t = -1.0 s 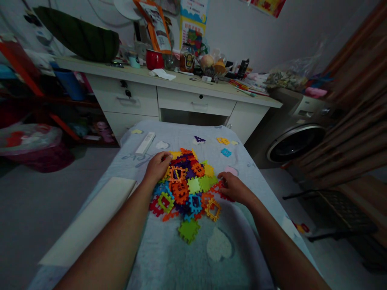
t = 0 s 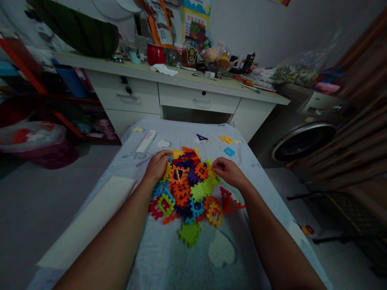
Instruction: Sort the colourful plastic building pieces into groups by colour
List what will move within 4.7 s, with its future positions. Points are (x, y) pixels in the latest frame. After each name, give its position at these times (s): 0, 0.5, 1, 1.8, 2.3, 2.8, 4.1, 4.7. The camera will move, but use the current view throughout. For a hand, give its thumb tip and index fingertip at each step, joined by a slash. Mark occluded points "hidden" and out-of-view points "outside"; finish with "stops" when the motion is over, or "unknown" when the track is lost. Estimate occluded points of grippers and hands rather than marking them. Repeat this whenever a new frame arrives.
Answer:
lime green triangle piece: hidden hidden (195, 164) (243, 166) (238, 163) stops
yellow triangle piece: (209, 168) (209, 168) (209, 168) (209, 168) (209, 168) (209, 168) (209, 168) (222, 157)
right hand: (213, 171)/(213, 169) (206, 186)/(207, 178) (195, 168)/(188, 163) (241, 163)/(240, 161) (231, 159)/(229, 154) (232, 157)/(230, 153) (223, 167)/(224, 162) (227, 158)/(227, 159)

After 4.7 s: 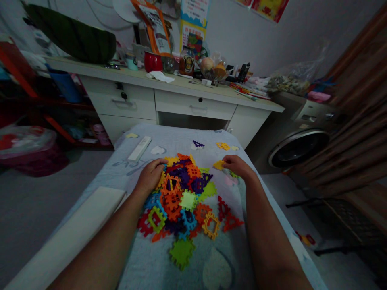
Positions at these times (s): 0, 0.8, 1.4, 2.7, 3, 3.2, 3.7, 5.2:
yellow triangle piece: (219, 165) (227, 147) stops
right hand: (224, 166)/(224, 167) (225, 143)/(228, 144) (196, 165)/(193, 156) (234, 153)/(232, 150) unknown

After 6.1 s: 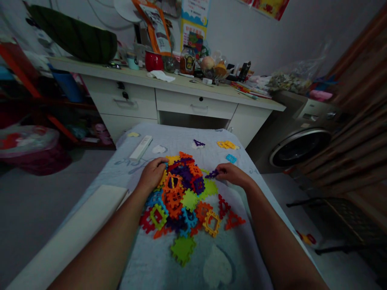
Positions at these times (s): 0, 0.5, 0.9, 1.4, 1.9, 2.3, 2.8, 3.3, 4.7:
purple triangle piece: (212, 174) (203, 143) (199, 143) stops
orange triangle piece: (184, 155) (184, 155) (184, 155) (184, 155) (184, 153) (186, 157) (187, 157) (194, 143) (238, 175)
right hand: (217, 177)/(218, 176) (207, 147)/(209, 146) (205, 145)/(203, 144) (198, 155)/(196, 153) (191, 159)/(188, 157) (190, 161)/(191, 159) (191, 158)/(191, 158) (200, 142)/(199, 145) (244, 172)/(242, 170)

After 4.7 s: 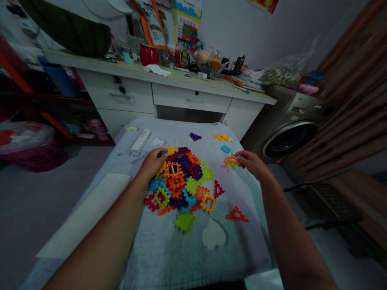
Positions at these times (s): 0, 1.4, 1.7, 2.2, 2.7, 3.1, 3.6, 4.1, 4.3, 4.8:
orange triangle piece: (231, 161) (241, 177) stops
crimson triangle piece: (218, 189) (218, 189) (218, 188) (218, 181) (219, 179) (243, 187) (244, 192) (250, 195) stops
red-orange triangle piece: (236, 215) (236, 215) (236, 215) (236, 215) (236, 215) (236, 215) (236, 215) (233, 214) (234, 212) (249, 175)
right hand: (236, 159)/(235, 158) (223, 194)/(218, 184) (222, 193)/(214, 185) (221, 176)/(217, 173) (221, 186)/(217, 178) (251, 193)/(238, 186) (251, 197)/(241, 189) (239, 214)/(235, 205) (235, 218)/(233, 210) (250, 180)/(244, 172)

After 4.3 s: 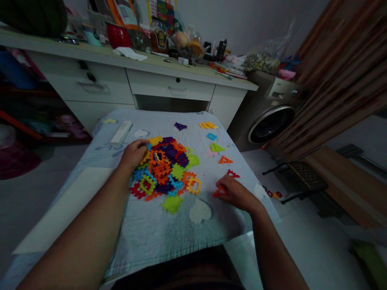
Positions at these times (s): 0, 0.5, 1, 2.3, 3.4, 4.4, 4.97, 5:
red-orange triangle piece: (220, 192) (233, 158) (228, 159) stops
lime green square piece: (193, 161) (193, 161) (193, 161) (195, 162) (187, 161) (196, 162) (222, 143) (222, 143)
right hand: (220, 195)/(217, 190) (234, 162)/(228, 155) (231, 162)/(225, 157) (196, 167)/(193, 161) (193, 159)/(193, 162) (197, 164)/(190, 155) (224, 139)/(223, 137) (224, 140)/(223, 137)

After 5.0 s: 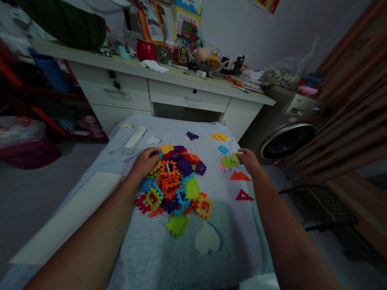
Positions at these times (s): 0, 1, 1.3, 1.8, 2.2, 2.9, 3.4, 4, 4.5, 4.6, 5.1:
purple square piece: (200, 168) (200, 168) (200, 168) (201, 167) (203, 146) (188, 135) stops
purple building piece: hidden hidden hidden hidden hidden (178, 149) (178, 149) (179, 149) (180, 148) (183, 143) (195, 136)

